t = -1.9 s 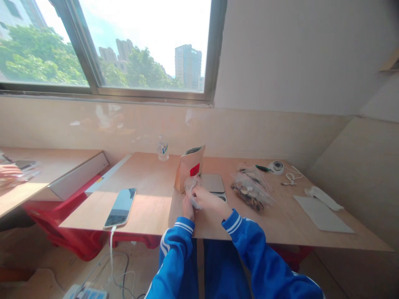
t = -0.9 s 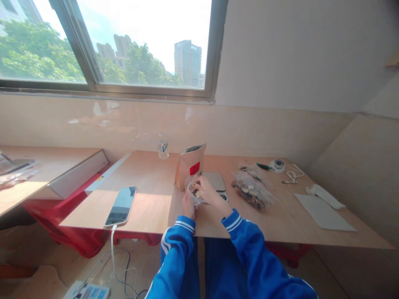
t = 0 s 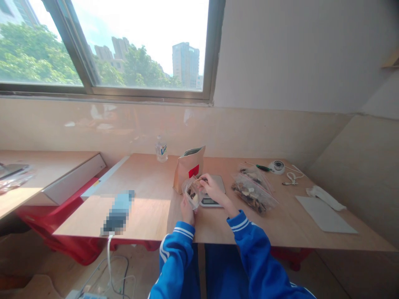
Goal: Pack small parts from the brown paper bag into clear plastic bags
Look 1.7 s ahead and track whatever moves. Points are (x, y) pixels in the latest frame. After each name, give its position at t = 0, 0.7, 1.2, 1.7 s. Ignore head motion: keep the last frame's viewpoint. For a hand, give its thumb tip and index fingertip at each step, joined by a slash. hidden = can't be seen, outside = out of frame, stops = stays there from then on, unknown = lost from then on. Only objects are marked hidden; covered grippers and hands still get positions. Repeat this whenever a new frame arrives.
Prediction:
bunch of small dark pieces: (198, 181) (190, 152) (191, 149) (194, 142)
right hand: (200, 181)/(199, 181) (194, 153)/(191, 155) (190, 151)/(187, 152) (193, 146)/(189, 149)

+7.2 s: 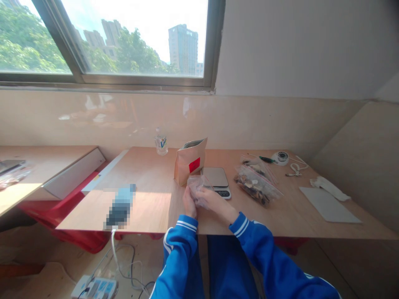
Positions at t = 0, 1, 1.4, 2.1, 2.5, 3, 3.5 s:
small thin brown piece: hidden hidden (205, 199) (207, 169) (185, 142) (190, 145) hidden

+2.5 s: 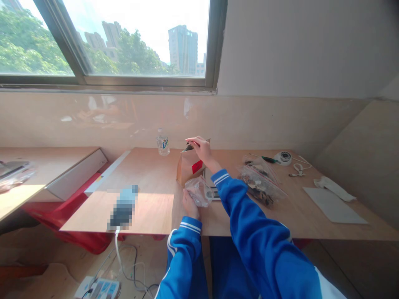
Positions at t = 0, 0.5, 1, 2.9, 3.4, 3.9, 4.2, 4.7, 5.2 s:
clear plastic zip bag: (198, 192) (199, 193) (205, 193) (199, 201) (187, 203) (187, 201) (185, 207) stops
clear plastic zip bag: hidden hidden hidden hidden (262, 181) (264, 180) (265, 185) (207, 214) (213, 221)
left hand: (184, 189)/(192, 186) (185, 188)/(193, 186) (193, 187)/(199, 187) (192, 208)/(188, 211) (180, 206)/(177, 195) (194, 208)/(191, 196) (219, 206)/(219, 202) (217, 215)/(219, 215) (220, 220)/(224, 228)
right hand: (190, 138)/(186, 140) (197, 147)/(193, 145) unknown

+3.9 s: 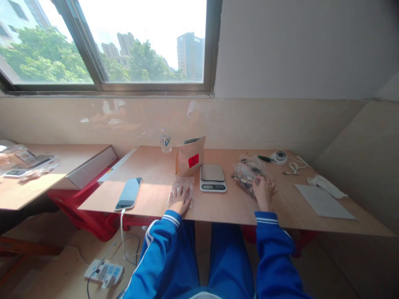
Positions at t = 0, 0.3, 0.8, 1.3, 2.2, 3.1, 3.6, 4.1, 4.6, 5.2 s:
clear plastic zip bag: (254, 175) (250, 176) (195, 196) (201, 203) (202, 213) (214, 208) (206, 201) (207, 208) (209, 207) (197, 201)
bunch of dark and tan slices: hidden hidden hidden hidden hidden hidden hidden hidden (212, 204) (205, 197)
left hand: (189, 197)/(187, 188) (207, 192)/(209, 190) (202, 196)/(206, 199) (205, 201)/(210, 210) (200, 203)/(204, 213) (202, 216)/(199, 233) (196, 206)/(200, 196) (199, 208)/(199, 195) (200, 201)/(203, 194) (190, 200)/(191, 193)
right hand: (255, 180)/(256, 179) (245, 179)/(243, 181) (204, 199)/(197, 199) (205, 206)/(203, 207) (200, 207)/(203, 212) (232, 192)/(232, 197) (224, 193)/(223, 195) (209, 212)/(205, 195) (207, 208)/(206, 200) (207, 197)/(208, 191)

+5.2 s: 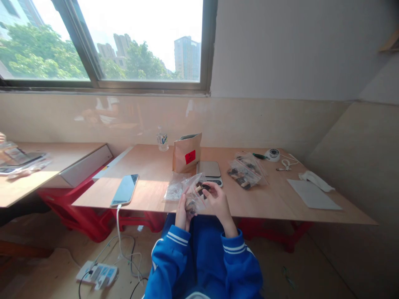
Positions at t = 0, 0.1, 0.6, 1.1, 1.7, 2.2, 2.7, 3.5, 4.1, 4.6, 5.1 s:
clear plastic zip bag: (193, 195) (192, 195) (180, 172) (177, 174) (177, 175) (177, 174) (177, 174) (178, 175) (178, 174) (179, 174) (183, 177)
bunch of dark and tan slices: (201, 189) (203, 187) (212, 181) (193, 129) (185, 135) (182, 137) (184, 138) (186, 138) (187, 139) hidden hidden
left hand: (187, 193)/(188, 187) (185, 193)/(185, 187) (177, 177)/(178, 172) stops
right hand: (203, 190)/(204, 184) (206, 187)/(207, 182) (215, 181)/(216, 177) (193, 131)/(194, 127) (189, 137)/(183, 136) (189, 139)/(183, 142) (185, 137)/(183, 138) (188, 136)/(185, 139) (190, 132)/(187, 135) (185, 132)/(181, 134) (188, 166)/(185, 165)

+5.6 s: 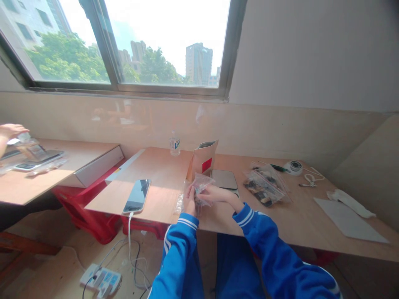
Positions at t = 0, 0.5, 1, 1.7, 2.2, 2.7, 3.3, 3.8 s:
clear plastic zip bag: (201, 190) (203, 192) (202, 193) (199, 198) (197, 195) (197, 193) stops
bunch of small brown pieces: hidden hidden hidden (200, 200) (203, 189) (203, 191) (208, 137) (203, 142)
left hand: (195, 186)/(195, 181) (199, 187)/(198, 182) (195, 186)/(195, 183) (196, 187)/(196, 184) (189, 189)/(189, 187) unknown

